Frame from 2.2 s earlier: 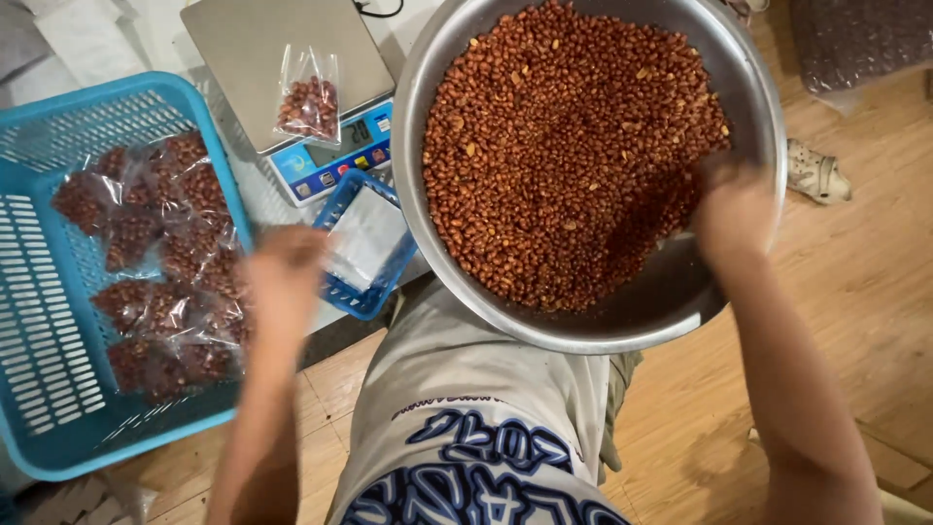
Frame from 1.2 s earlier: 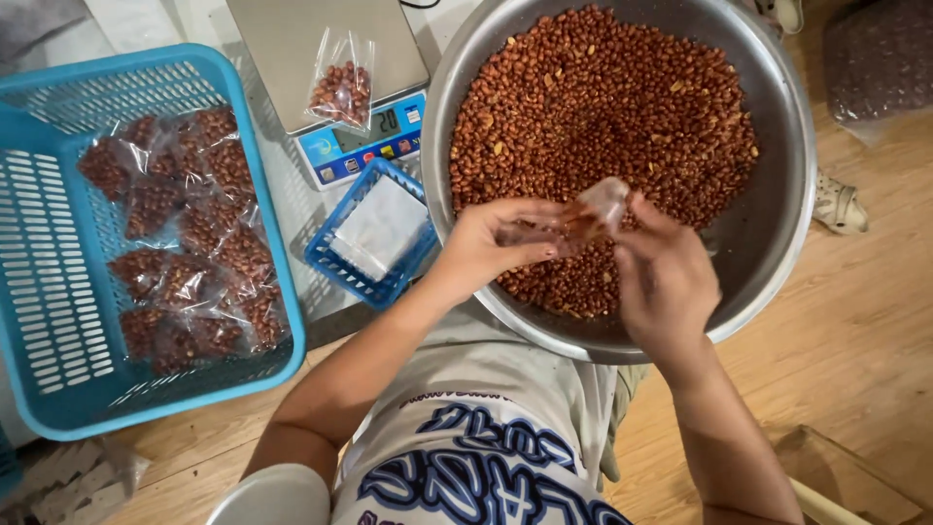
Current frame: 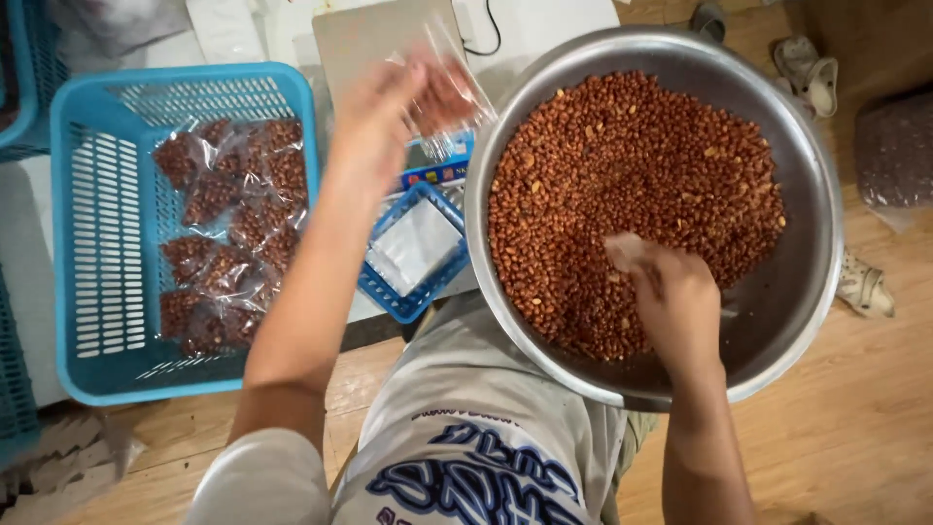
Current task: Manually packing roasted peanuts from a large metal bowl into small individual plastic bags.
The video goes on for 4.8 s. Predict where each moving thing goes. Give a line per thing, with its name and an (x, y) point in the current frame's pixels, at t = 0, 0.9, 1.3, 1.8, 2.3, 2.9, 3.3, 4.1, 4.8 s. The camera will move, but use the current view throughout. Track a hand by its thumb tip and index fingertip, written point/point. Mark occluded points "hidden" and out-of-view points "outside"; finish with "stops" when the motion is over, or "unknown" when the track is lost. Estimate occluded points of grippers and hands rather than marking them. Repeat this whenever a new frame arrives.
small clear plastic scoop: (625, 252) (558, 255) (546, 257) (548, 251) (578, 237) (626, 236) (634, 234) (597, 223) (558, 233)
small clear peanut bag: hidden (560, 325) (546, 330) (247, 195) hidden hidden hidden hidden hidden
small clear peanut bag: (443, 90) (386, 89) (386, 89) (386, 89) (386, 89) (386, 89) (386, 89) (365, 60) (542, 301)
small clear peanut bag: hidden hidden hidden hidden hidden (561, 252) (582, 270) (386, 100) (386, 100)
left hand: (415, 78)/(417, 68) (573, 275)/(589, 290) (569, 288)/(580, 294) (270, 208)/(280, 197) (436, 268)/(445, 224) (559, 260)/(559, 228) (588, 270)/(588, 232) (393, 73)/(340, 5) (556, 285)/(569, 262)
right hand: (642, 276)/(647, 260) (585, 268)/(579, 263) (579, 271)/(574, 265) (576, 263)/(574, 262) (595, 252)/(595, 246) (651, 260)/(645, 251) (656, 266)/(653, 260) (617, 253)/(619, 239) (584, 247)/(578, 246)

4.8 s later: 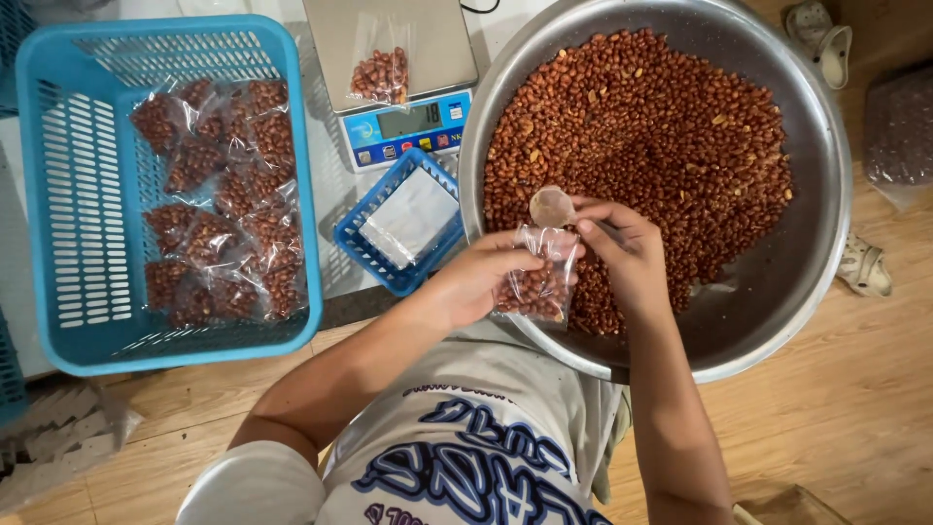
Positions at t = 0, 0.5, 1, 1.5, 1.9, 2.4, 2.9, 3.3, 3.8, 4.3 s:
small clear plastic scoop: (553, 209) (541, 223) (542, 227) (548, 203) (565, 179) (549, 215) (614, 191) (585, 231) (587, 222) (540, 223)
small clear peanut bag: (536, 277) (541, 291) (538, 297) (258, 177) (248, 192) stops
small clear peanut bag: (379, 69) (379, 69) (379, 69) (379, 69) (379, 69) (379, 69) (379, 69) (376, 43) (372, 1) (487, 283)
small clear peanut bag: hidden hidden hidden hidden hidden (477, 188) (565, 232) (397, 70) (376, 65) (376, 65)
left hand: (550, 261)/(563, 237) (562, 276)/(570, 263) (553, 262)/(565, 258) (284, 190)/(284, 194) (416, 231)/(430, 199) (474, 191)/(469, 189) (567, 244)/(571, 206) (375, 45)/(387, 49) outside (500, 280)/(522, 241)
right hand: (579, 222)/(573, 221) (569, 235)/(564, 234) (571, 242)/(570, 238) (578, 211)/(574, 213) (578, 193)/(576, 189) (584, 226)/(574, 225) (644, 225)/(639, 221) (605, 252)/(603, 233) (610, 252)/(608, 242) (566, 261)/(562, 246)

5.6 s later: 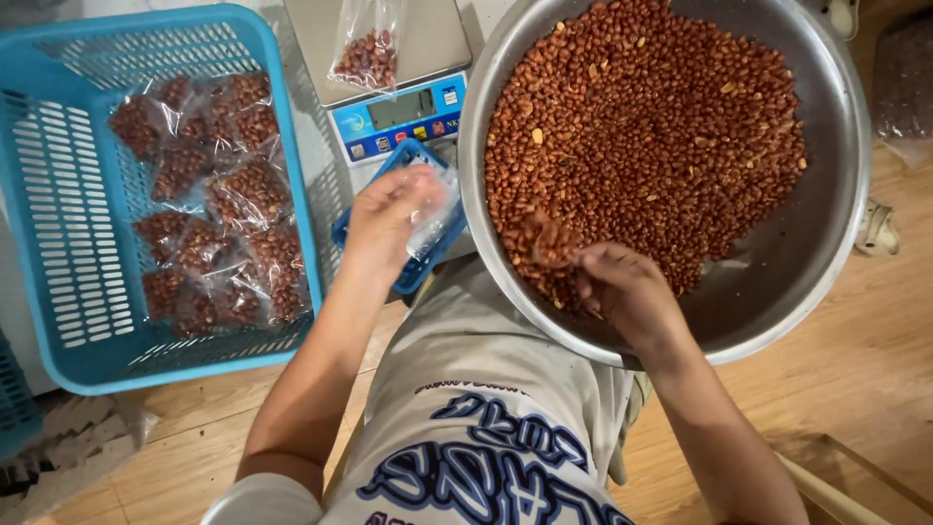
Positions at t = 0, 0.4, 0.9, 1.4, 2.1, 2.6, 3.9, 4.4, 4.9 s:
small clear plastic scoop: (554, 244) (626, 202) (594, 209) (566, 211) (544, 222) (548, 234) (509, 196) (602, 143) (624, 153)
small clear peanut bag: (366, 52) (366, 52) (366, 52) (400, 123) (462, 251) (506, 281) (221, 201) stops
small clear peanut bag: (433, 201) (576, 228) (419, 102) (339, 64) stops
small clear peanut bag: hidden hidden hidden hidden hidden hidden (402, 188) (558, 182) (499, 151)
left hand: (422, 181)/(425, 170) (577, 244)/(584, 205) (411, 85)/(412, 72) unknown
right hand: (590, 257)/(577, 258) (646, 240)/(645, 230) (626, 234)/(622, 222) (585, 235)/(584, 220) (564, 237)/(561, 232) (578, 265)/(574, 253) (538, 204)/(535, 204) (633, 177)/(630, 170) (645, 188)/(641, 184)

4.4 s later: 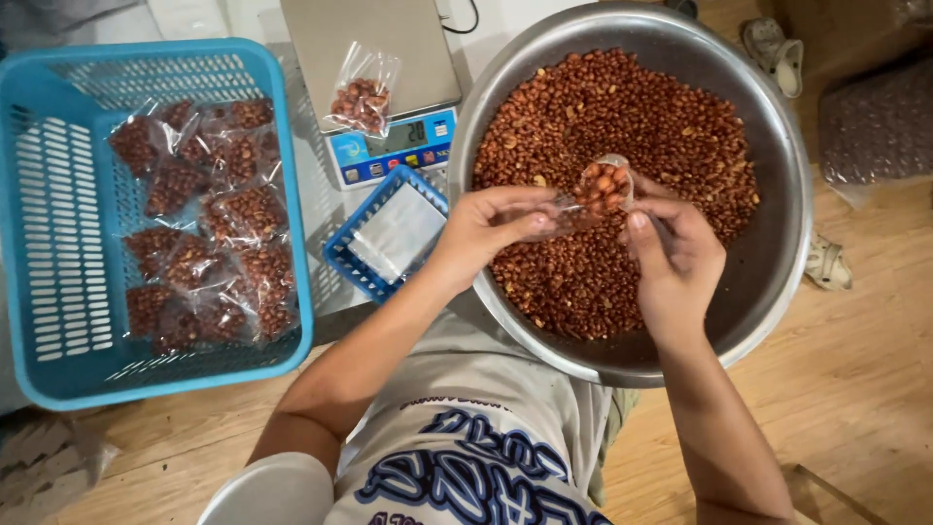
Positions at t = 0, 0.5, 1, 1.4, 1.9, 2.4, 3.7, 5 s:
small clear plastic scoop: (605, 184) (624, 193) (568, 216) (541, 194) (535, 226) (536, 226) (575, 136) (593, 173)
small clear peanut bag: (362, 98) (362, 98) (415, 151) (457, 192) (531, 294) (492, 272) hidden hidden
small clear peanut bag: (561, 216) (510, 184) (368, 85) (377, 89) (377, 89) (377, 89) hidden hidden
small clear peanut bag: hidden hidden hidden hidden hidden hidden (411, 231) (512, 216)
left hand: (541, 220)/(545, 192) (510, 162)/(508, 157) (345, 52)/(333, 32) (435, 149)/(456, 154) (533, 273)/(556, 255) (510, 250)/(513, 253) (411, 240)/(414, 229) (518, 198)/(514, 188)
right hand: (633, 216)/(629, 209) (642, 226)/(639, 222) (588, 245)/(589, 235) (567, 215)/(561, 211) (560, 240)/(557, 237) (565, 240)/(559, 238) (580, 151)/(582, 145) (622, 194)/(612, 193)

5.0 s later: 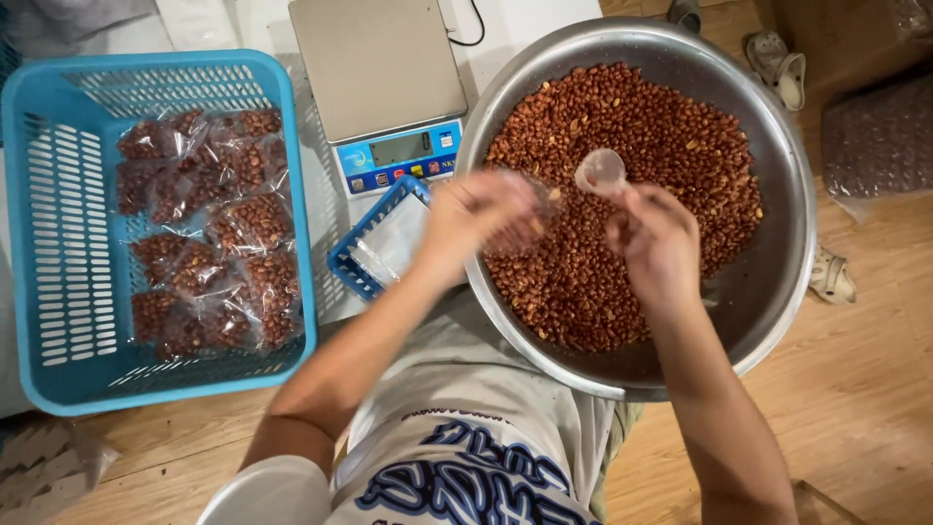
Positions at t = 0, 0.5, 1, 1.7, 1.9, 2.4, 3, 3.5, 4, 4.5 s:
small clear plastic scoop: (601, 174) (534, 166) (521, 243) (623, 190) (621, 198) (597, 243) (555, 247) (568, 243) (578, 236) (632, 217)
small clear peanut bag: (522, 214) (374, 83) (374, 83) (374, 83) (374, 83) (275, 146) (196, 197) hidden hidden hidden
small clear peanut bag: hidden hidden (413, 224) (573, 220) (569, 244) (385, 77) (379, 86) stops
small clear peanut bag: hidden hidden hidden hidden hidden hidden hidden hidden (507, 227) (535, 247)
left hand: (527, 197)/(523, 187) (376, 72)/(358, 47) (425, 238)/(427, 232) (558, 224)/(558, 196) (563, 223)/(564, 203) (361, 60)/(357, 50) (217, 220)/(209, 208) (441, 253)/(451, 236) (502, 218)/(500, 209) (530, 220)/(536, 213)
right hand: (630, 194)/(620, 194) (556, 178)/(553, 171) (553, 244)/(548, 248) (643, 227)/(640, 221) (653, 232)/(649, 225) (631, 272)/(627, 260) (591, 270)/(585, 259) (584, 260)/(583, 253) (613, 259)/(603, 255) (647, 252)/(643, 246)

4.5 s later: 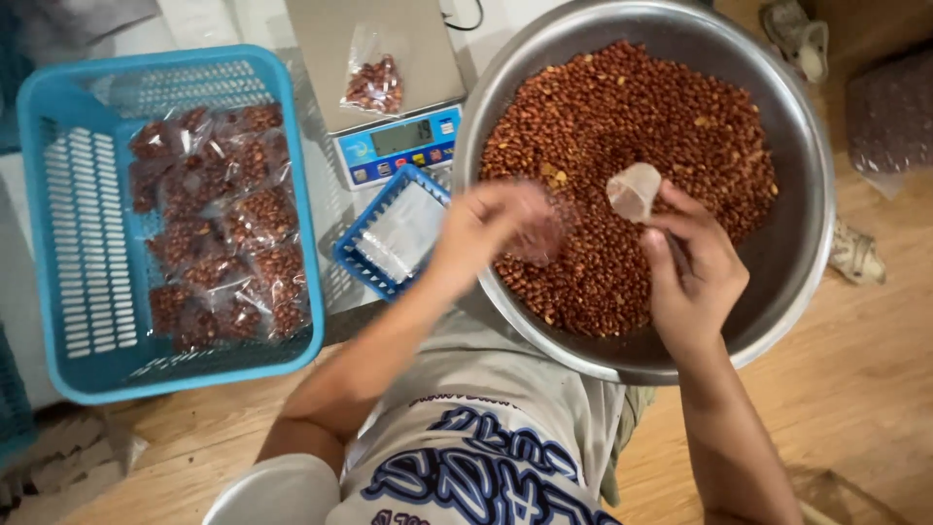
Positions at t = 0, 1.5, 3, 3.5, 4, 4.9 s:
small clear plastic scoop: (634, 193) (602, 101) (584, 257) (625, 221) (636, 220) (592, 251)
small clear peanut bag: (535, 227) (369, 82) (369, 82) (358, 54) (343, 20) (118, 119)
small clear peanut bag: hidden hidden (559, 259) (410, 86) (367, 93) (367, 93)
left hand: (530, 201)/(536, 193) (417, 231)/(428, 208) (570, 251)/(579, 235) (397, 66)/(402, 58) (327, 3)/outside (141, 134)/(135, 108)
right hand: (650, 228)/(647, 223) (612, 106)/(613, 103) (592, 267)/(596, 262) (650, 254)/(649, 243) (661, 254)/(660, 245) (617, 279)/(614, 272)

